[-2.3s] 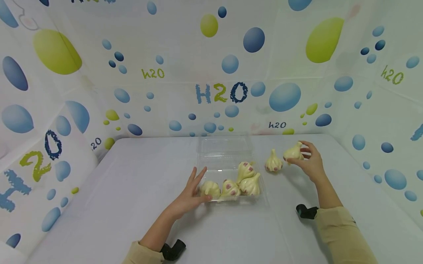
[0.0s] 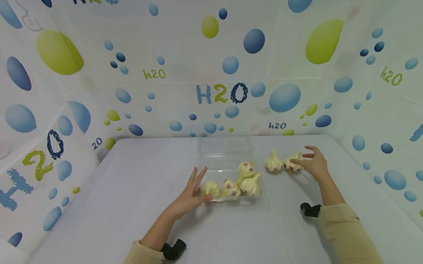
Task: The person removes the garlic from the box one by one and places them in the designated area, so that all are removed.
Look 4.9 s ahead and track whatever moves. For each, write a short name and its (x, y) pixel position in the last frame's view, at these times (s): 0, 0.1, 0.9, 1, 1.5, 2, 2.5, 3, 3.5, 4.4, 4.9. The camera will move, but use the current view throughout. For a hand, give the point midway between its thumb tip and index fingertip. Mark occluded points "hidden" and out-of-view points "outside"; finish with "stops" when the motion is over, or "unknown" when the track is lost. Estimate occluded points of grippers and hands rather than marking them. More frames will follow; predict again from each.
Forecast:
right hand: (293, 152) (294, 151) (288, 147) (286, 146) (277, 147) (268, 149) (258, 151) (246, 157) (239, 162) (233, 171) (233, 171)

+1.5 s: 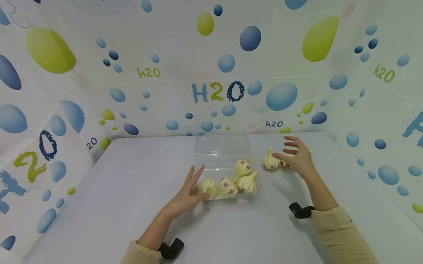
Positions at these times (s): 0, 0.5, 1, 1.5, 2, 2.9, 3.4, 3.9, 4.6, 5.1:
garlic bulb: (243, 169) (243, 169) (243, 169) (243, 169) (243, 169) (239, 169) (236, 169) (235, 168) (235, 161) (239, 157)
right hand: (273, 145) (264, 146) (255, 149) (243, 155) (236, 160) (230, 169) (230, 169) (230, 168) (228, 163) (231, 157)

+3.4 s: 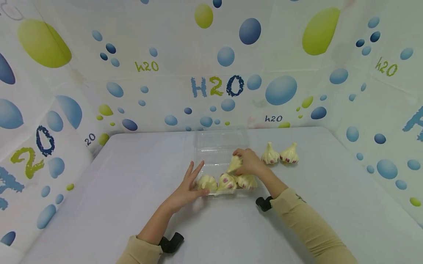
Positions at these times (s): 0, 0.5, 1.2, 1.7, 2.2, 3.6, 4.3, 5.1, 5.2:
garlic bulb: (236, 164) (235, 164) (235, 157) (238, 152) (247, 149) (280, 143) (299, 142) (311, 145) (311, 145)
right hand: (229, 165) (229, 164) (227, 159) (231, 153) (239, 148) (273, 141) (292, 140) (306, 142) (306, 143)

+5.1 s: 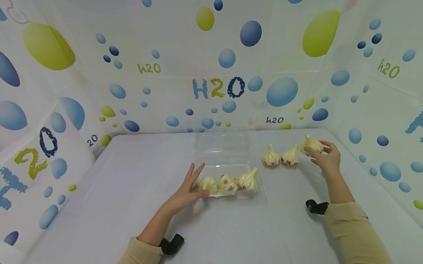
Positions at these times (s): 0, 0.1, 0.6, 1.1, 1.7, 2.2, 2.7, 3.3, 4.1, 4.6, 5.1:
garlic bulb: (312, 147) (312, 147) (310, 151) (308, 154) stops
right hand: (307, 144) (308, 145) (306, 148) (303, 153) (303, 154) (307, 151) (303, 147) (292, 145) (270, 148) (252, 151) (235, 156)

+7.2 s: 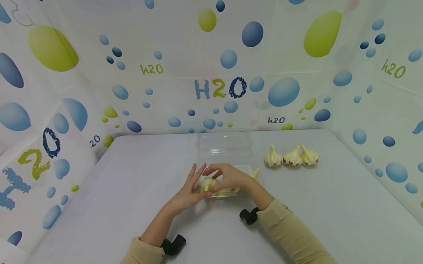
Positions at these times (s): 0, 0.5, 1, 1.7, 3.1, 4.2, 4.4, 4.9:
garlic bulb: (209, 186) (208, 185) (209, 184) (211, 177) (240, 169) (268, 167) (271, 168) (278, 169)
right hand: (202, 183) (201, 185) (201, 185) (204, 176) (234, 167) (262, 163) (265, 163) (272, 164)

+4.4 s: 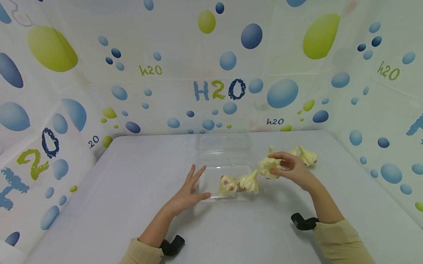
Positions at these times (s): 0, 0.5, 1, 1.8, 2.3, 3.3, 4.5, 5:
garlic bulb: (270, 168) (276, 169) (280, 172) (278, 175) stops
right hand: (264, 164) (271, 165) (275, 167) (273, 171) (275, 168) (280, 162) (263, 162) (251, 163)

